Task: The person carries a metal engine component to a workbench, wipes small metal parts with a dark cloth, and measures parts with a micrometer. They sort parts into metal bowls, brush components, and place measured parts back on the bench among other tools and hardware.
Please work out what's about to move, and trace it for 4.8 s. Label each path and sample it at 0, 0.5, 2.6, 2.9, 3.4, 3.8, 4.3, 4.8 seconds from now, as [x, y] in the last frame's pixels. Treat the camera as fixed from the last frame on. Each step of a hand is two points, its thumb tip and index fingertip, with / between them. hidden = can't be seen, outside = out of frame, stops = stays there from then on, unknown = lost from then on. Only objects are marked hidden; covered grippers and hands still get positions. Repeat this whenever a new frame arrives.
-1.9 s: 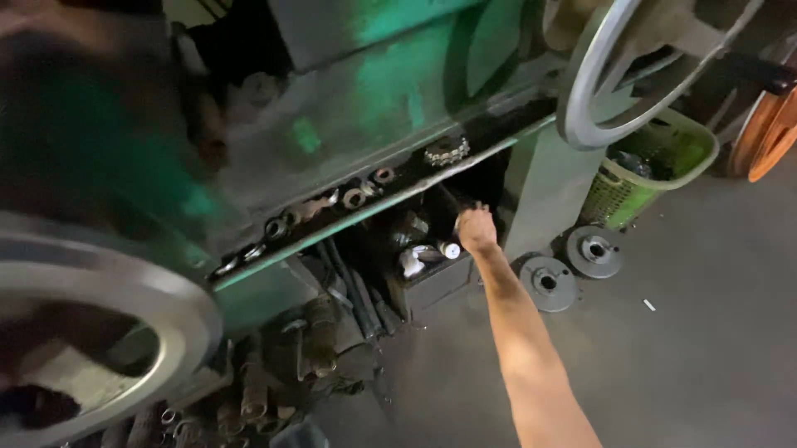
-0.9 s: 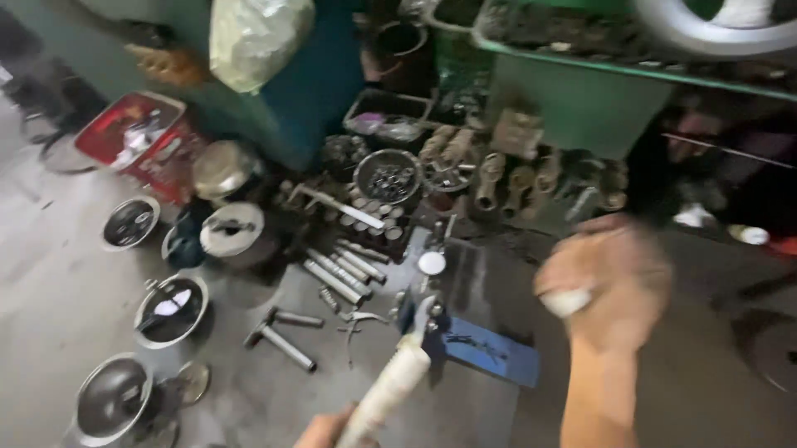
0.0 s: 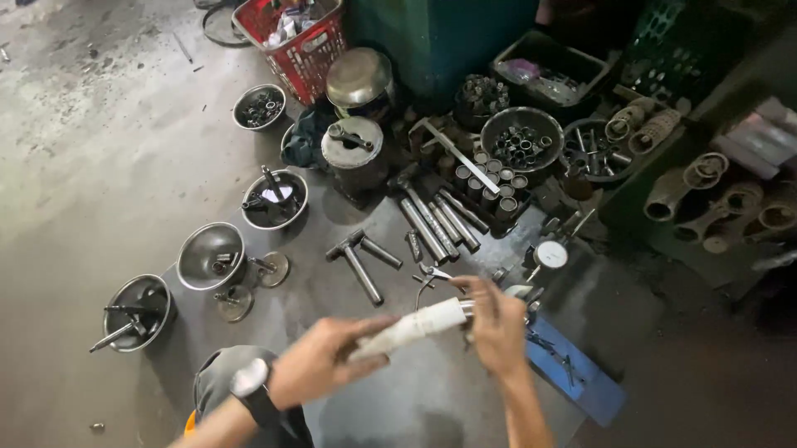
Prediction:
white plastic tube: [413, 326] [470, 327] hidden hidden hidden hidden hidden hidden
dark steel connecting rod: [351, 137] [351, 137] [351, 137] [351, 137] [349, 136] [327, 210] [326, 280] [319, 291]
left hand: [380, 364]/[397, 320] [442, 373]/[449, 326] unknown
right hand: [476, 283]/[456, 279] [560, 266]/[515, 274] [637, 378]/[623, 372] [453, 255]/[451, 267] [367, 148]/[379, 139] [342, 224]/[345, 233] [460, 188]/[462, 184] [479, 174]/[484, 163]

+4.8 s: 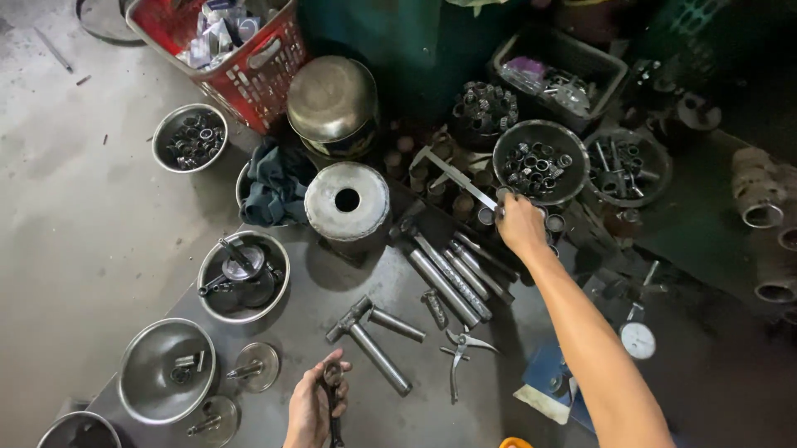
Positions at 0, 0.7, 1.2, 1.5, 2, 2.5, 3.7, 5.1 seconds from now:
dark steel connecting rod: [334, 401] [339, 401] [342, 406] [341, 409] [338, 412] [300, 406] [309, 401] [314, 399]
short steel pin: hidden hidden hidden [503, 247] [479, 234] [409, 345] [369, 365] [358, 367]
left hand: [319, 365]/[340, 353] [324, 367]/[345, 355] [327, 365]/[351, 353] [326, 368]/[350, 353] [329, 362]/[351, 351] [317, 354]/[326, 339] [360, 378]/[358, 360] [336, 370]/[342, 340]
right hand: [499, 214]/[504, 200] [493, 240]/[504, 226] [505, 235]/[508, 229] [500, 246]/[505, 250] [475, 244]/[479, 242] [391, 329]/[386, 329] [370, 382]/[364, 356] [356, 379]/[357, 358]

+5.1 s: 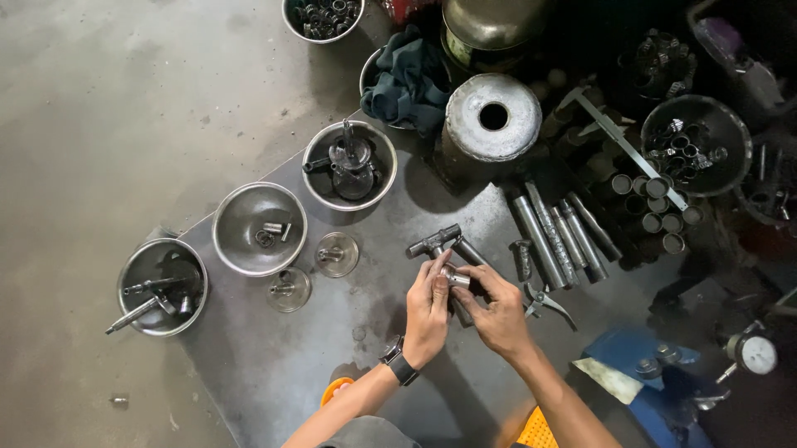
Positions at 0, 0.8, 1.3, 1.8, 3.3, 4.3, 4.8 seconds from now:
dark steel connecting rod: [445, 290] [480, 291] [486, 295] [476, 337] [468, 302] [447, 307] [445, 316]
short steel pin: [458, 280] [495, 284] [499, 288] [496, 305] [477, 301] [466, 283] [464, 289]
left hand: [444, 274]/[450, 251] [483, 303]/[481, 277] [483, 306]/[482, 283] [484, 317]/[496, 328] [458, 313]/[465, 296] [449, 292]/[467, 302] [435, 286]/[451, 316]
right hand: [454, 290]/[458, 272] [528, 265]/[494, 276] [529, 267]/[500, 280] [531, 275]/[510, 295] [467, 324]/[464, 288] [463, 297]/[471, 274] [465, 305]/[456, 282]

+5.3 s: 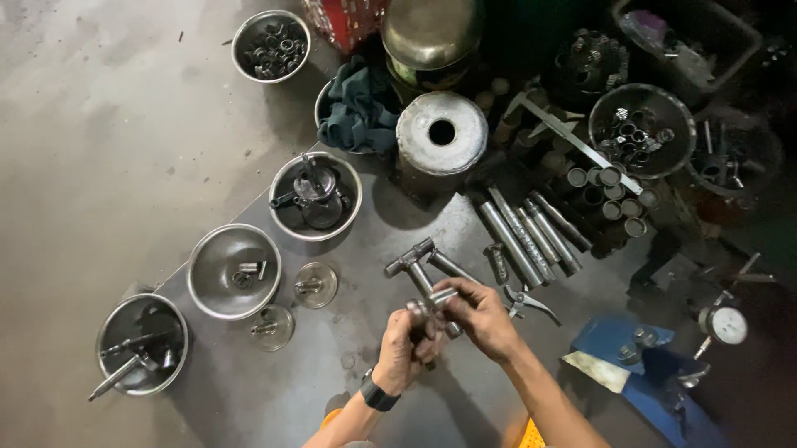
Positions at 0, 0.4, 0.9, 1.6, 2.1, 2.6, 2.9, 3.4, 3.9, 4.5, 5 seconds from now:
dark steel connecting rod: [420, 326] [421, 320] [415, 322] [398, 322] [393, 324] [399, 324] [394, 327] [394, 330] [385, 327] [386, 325] [391, 324]
short steel pin: [442, 296] [452, 302] [587, 192] [598, 184] hidden hidden hidden hidden hidden hidden hidden
left hand: [411, 307]/[429, 331] [419, 304]/[433, 317] [415, 299]/[427, 293] [398, 307]/[405, 298] [393, 307]/[400, 299] [400, 307]/[405, 297] [395, 310]/[401, 300] [396, 313]/[402, 304] [384, 311]/[390, 301] [386, 309]/[393, 299] [394, 309]/[399, 296]
right hand: [449, 299]/[438, 288] [444, 302]/[439, 297] [580, 196]/[583, 192] [602, 184]/[617, 187] [583, 198]/[602, 199] [606, 203]/[609, 201] [588, 218]/[604, 204] [587, 216]/[600, 210] [619, 195]/[623, 189] [588, 232]/[584, 243] [588, 224]/[599, 224]

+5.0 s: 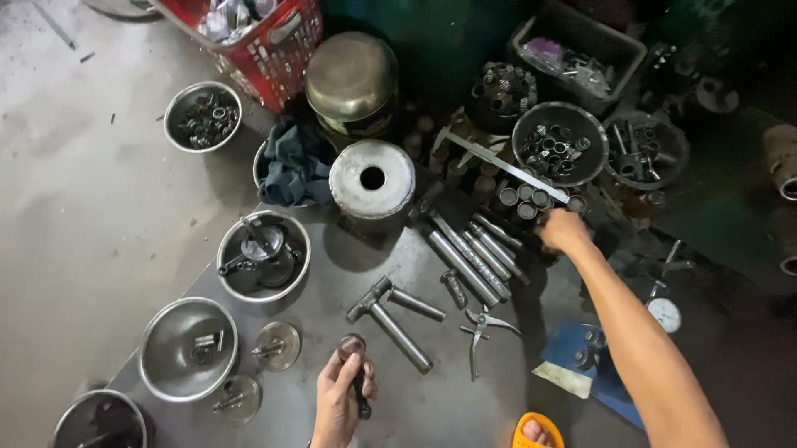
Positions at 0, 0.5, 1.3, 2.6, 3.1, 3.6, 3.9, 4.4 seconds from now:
dark steel connecting rod: [357, 373] [359, 349] [355, 353] [365, 350] [354, 295] hidden outside outside
needle roller bearing: hidden hidden [375, 332] [367, 336] [405, 429] hidden hidden hidden
short steel pin: [544, 221] [397, 340] [391, 330] [383, 334] [358, 253] hidden hidden hidden
left hand: [356, 357]/[362, 342] [359, 339]/[366, 322] [370, 344]/[367, 329] [360, 345]/[358, 316] [334, 247]/[378, 239] unknown
right hand: [536, 232]/[546, 231] [382, 346]/[378, 336] [397, 342]/[391, 318] [383, 344]/[379, 325] [381, 266]/[384, 211] unknown

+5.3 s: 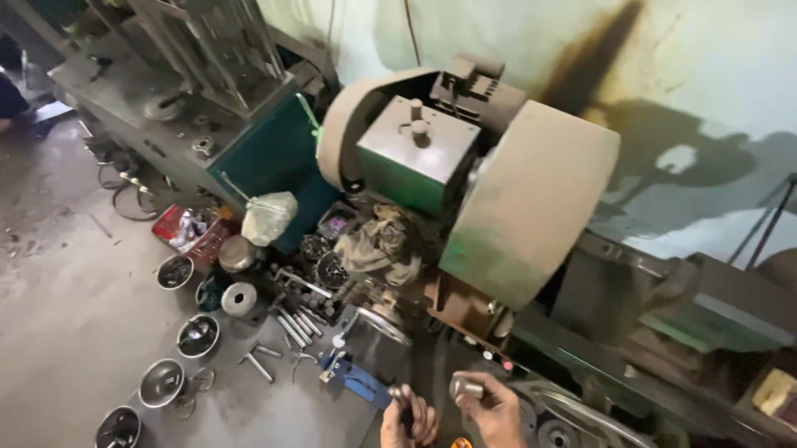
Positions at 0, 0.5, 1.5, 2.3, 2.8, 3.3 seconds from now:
white plastic tube: hidden hidden hidden [479, 363] outside outside
dark steel connecting rod: [405, 411] [359, 399] outside outside outside outside
needle roller bearing: [457, 388] [355, 356] hidden hidden hidden hidden
short steel pin: [471, 389] [365, 355] hidden hidden hidden hidden
left hand: [404, 395]/[415, 418] [348, 395]/[366, 380] outside unknown
right hand: [454, 398]/[455, 380] [352, 363]/[358, 342] [452, 417]/[457, 411] [472, 371]/[479, 361] outside outside

